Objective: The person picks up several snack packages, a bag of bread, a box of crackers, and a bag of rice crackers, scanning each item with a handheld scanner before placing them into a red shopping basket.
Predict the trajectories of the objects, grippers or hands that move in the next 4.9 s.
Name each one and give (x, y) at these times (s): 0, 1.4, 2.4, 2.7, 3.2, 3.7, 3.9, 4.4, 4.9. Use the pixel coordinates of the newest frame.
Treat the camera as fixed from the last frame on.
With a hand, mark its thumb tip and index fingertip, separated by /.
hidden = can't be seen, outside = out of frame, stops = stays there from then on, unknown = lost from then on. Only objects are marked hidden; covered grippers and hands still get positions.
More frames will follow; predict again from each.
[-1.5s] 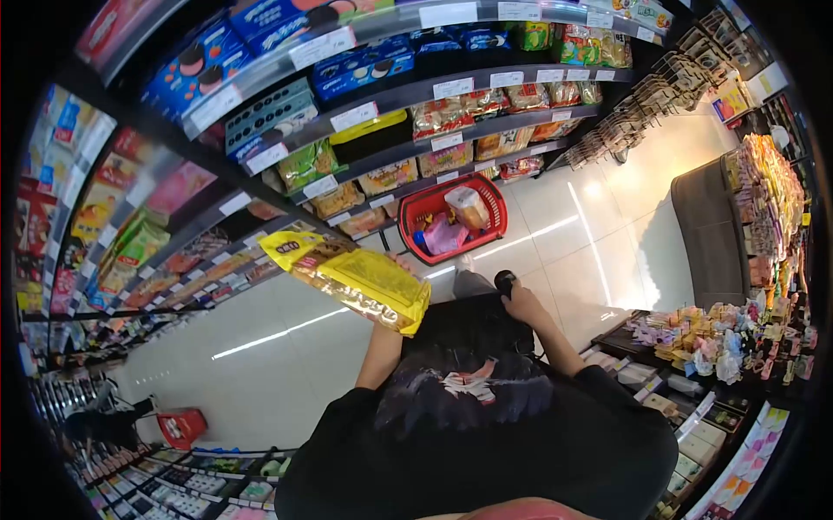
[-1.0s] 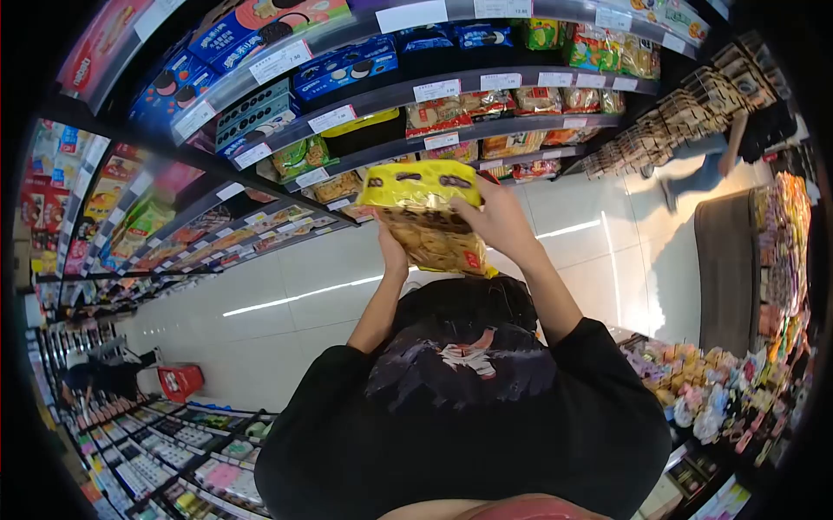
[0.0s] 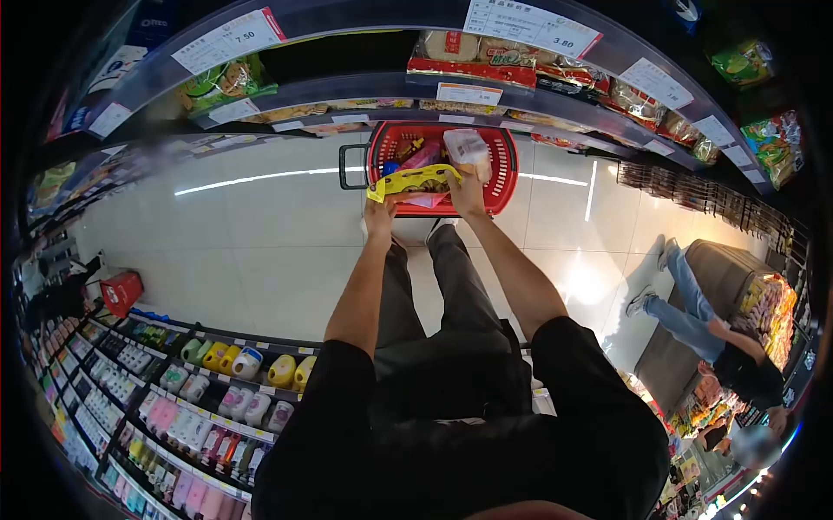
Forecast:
yellow snack bag: (416, 183) (418, 163) stops
clear bag of bread with red label: hidden (170, 128) (165, 136) (163, 138) (158, 145) (116, 217) (118, 185) (65, 210) hidden
left hand: (381, 196)/(379, 188) (278, 288)/(282, 282) (153, 140)/(158, 126) (150, 158)/(150, 159) (142, 176)/(138, 173) (106, 231)/(102, 228) (68, 239)/(64, 233) (63, 303)/(54, 234) unknown
right hand: (448, 170)/(451, 170) (275, 261)/(288, 255) (153, 143)/(165, 132) (156, 163)/(167, 146) (157, 171)/(164, 168) (202, 177)/(213, 171) (140, 190)/(146, 181) (81, 273)/(98, 220) (325, 312)/(333, 325)

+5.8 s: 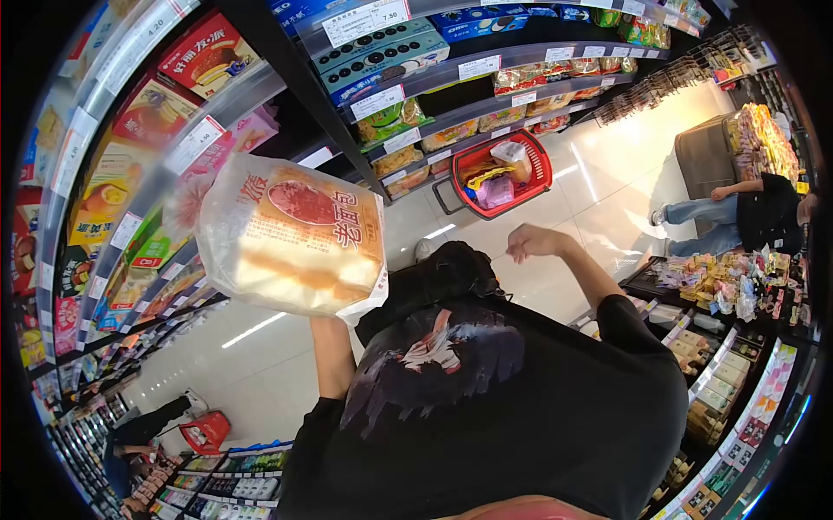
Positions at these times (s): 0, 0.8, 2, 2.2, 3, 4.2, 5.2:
black and orange handheld barcode scanner: hidden hidden (422, 248) (396, 226) (412, 225) hidden hidden
clear bag of bread with red label: hidden (279, 268) (314, 216) (296, 220) (306, 223) (490, 209) (491, 167)
right hand: (513, 251)/(514, 254) (486, 257)/(485, 274) (433, 286)/(426, 254) (395, 259)/(389, 250) (408, 259)/(409, 250) (496, 209)/(492, 192) (493, 185)/(503, 175)

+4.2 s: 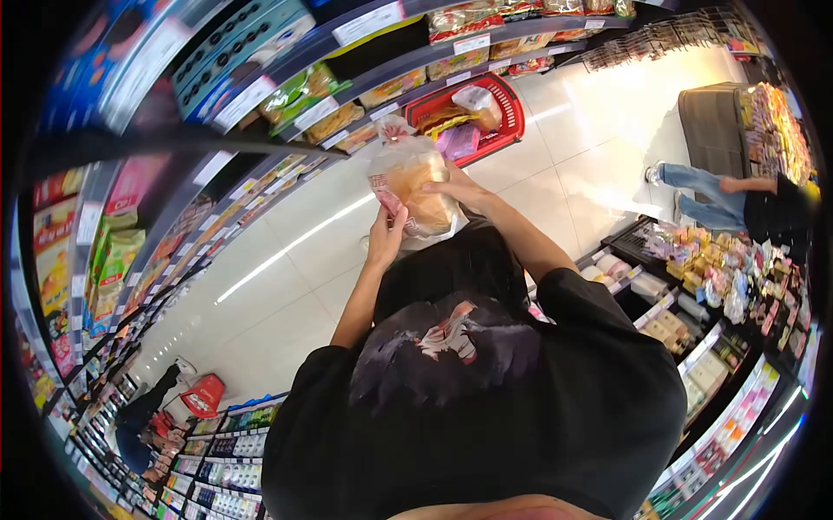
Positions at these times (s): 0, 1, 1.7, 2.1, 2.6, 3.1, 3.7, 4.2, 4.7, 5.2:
black and orange handheld barcode scanner: hidden hidden (484, 194) (484, 194) hidden hidden hidden hidden (459, 214) (345, 299)
clear bag of bread with red label: (415, 187) (447, 120) stops
green wafer cracker pack: (117, 270) (117, 270) (117, 270) (117, 270) (111, 271) (111, 327) (142, 357) (197, 369) (209, 337) (211, 284)
left hand: (400, 206)/(395, 201) (448, 139)/(431, 129) (370, 319)/(366, 319) (308, 343)/(307, 343) (111, 291)/(110, 289) (116, 329)/(116, 299) (135, 349)/(154, 342) (178, 353)/(209, 350) (185, 325)/(214, 294) (214, 288)/(220, 226)
right hand: (423, 187)/(427, 160) (452, 136)/(466, 124) (494, 180)/(505, 180) (256, 245)/(262, 237) (127, 256)/(124, 224) (137, 317)/(116, 317) (352, 349)/(364, 349) (388, 347)/(390, 348) (340, 337)/(335, 312) (265, 385)/(260, 355)

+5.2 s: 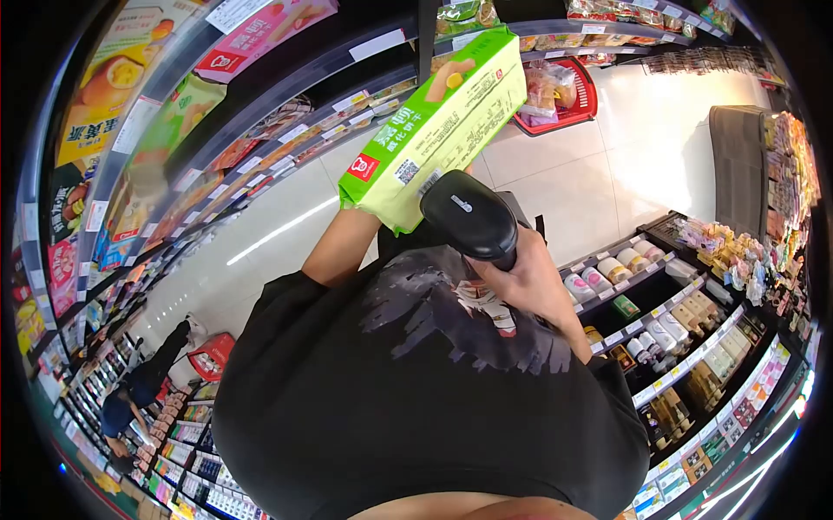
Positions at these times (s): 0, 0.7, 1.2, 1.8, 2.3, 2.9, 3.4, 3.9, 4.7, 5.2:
black and orange handheld barcode scanner: (471, 221) (593, 212) hidden hidden hidden hidden hidden hidden hidden hidden
green wafer cracker pack: (433, 127) (578, 125) (655, 96) (621, 107) (591, 77) (590, 83) stops
red-edged bag of rice crackers: (595, 9) (595, 9) (595, 9) (595, 9) (595, 9) (595, 9) (595, 9) (587, 14) (660, 108) (679, 148)
left hand: (468, 122)/(463, 72) (538, 106)/(556, 108) (639, 101)/(621, 85) (609, 116)/(601, 115) (572, 100)/(560, 86) (603, 147)/(596, 150) (575, 159)/(573, 161) (571, 14)/(556, 8) (647, 89)/(660, 84) (668, 114)/(690, 112)
right hand: (478, 268)/(475, 229) (610, 216)/(608, 224) (650, 136)/(634, 135) (608, 123)/(603, 129) (576, 99)/(571, 104) (651, 147)/(652, 147) (654, 101)/(656, 109) (603, 16)/(598, 10) (708, 121)/(695, 124) (642, 183)/(640, 189)

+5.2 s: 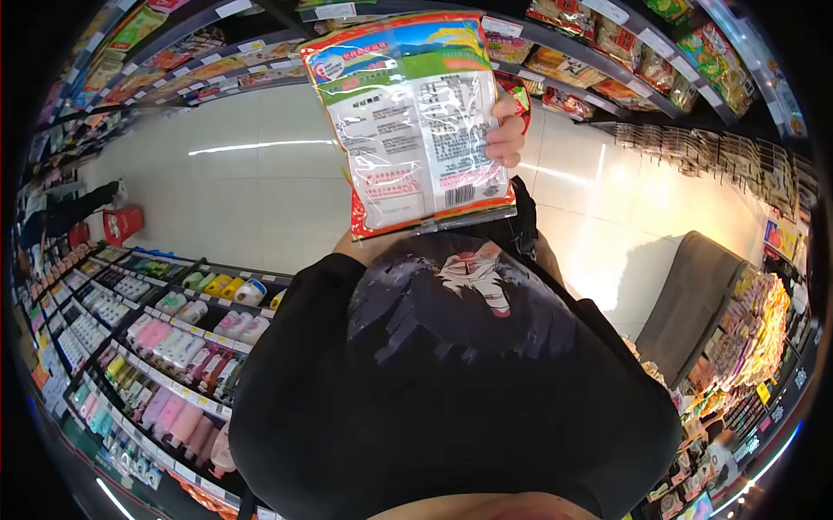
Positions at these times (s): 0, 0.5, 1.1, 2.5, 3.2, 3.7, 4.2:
black and orange handheld barcode scanner: hidden (571, 150) (497, 172) (579, 154) hidden hidden hidden
red-edged bag of rice crackers: (416, 125) (360, 155) (346, 122) (461, 119) (478, 100) stops
left hand: (420, 76)/(480, 82) (363, 91)/(427, 82) (356, 71)/(419, 43) (432, 107)/(440, 120) (464, 116)/(454, 97) (398, 209)/(395, 212) (328, 261)/(335, 262)
right hand: (510, 231)/(507, 237) (562, 159)/(560, 159) (502, 222)/(498, 182) (522, 118)/(515, 121) (478, 118)/(489, 98) (530, 174)/(542, 172) (438, 155)/(453, 154)

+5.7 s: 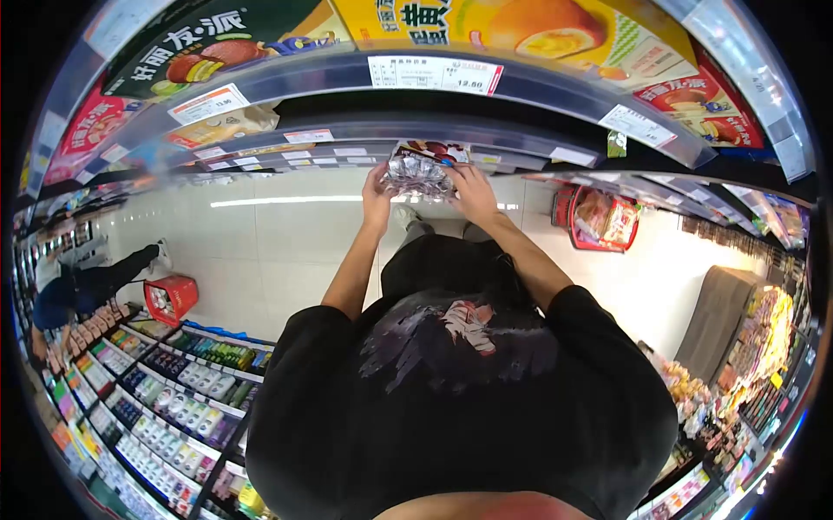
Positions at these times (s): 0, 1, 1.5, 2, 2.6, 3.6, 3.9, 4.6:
black and orange handheld barcode scanner: hidden hidden (643, 337) (599, 380) (630, 317) hidden hidden hidden
brown and white bag of chocolate pies: (422, 174) (561, 321) (585, 372) (587, 377) (622, 290) (615, 227) (610, 225) (641, 254)
left hand: (395, 190)/(385, 163) (596, 283)/(607, 286) (618, 331)/(618, 335) (609, 340)/(611, 345) (615, 272)/(614, 277) (619, 236)/(607, 217) (610, 232)/(594, 216) (634, 254)/(626, 250)
right hand: (453, 195)/(449, 169) (584, 319)/(571, 321) (655, 368)/(643, 355) (616, 405)/(612, 386) (634, 318)/(634, 314) (620, 234)/(626, 226) (613, 241)/(622, 227) (649, 253)/(642, 245)

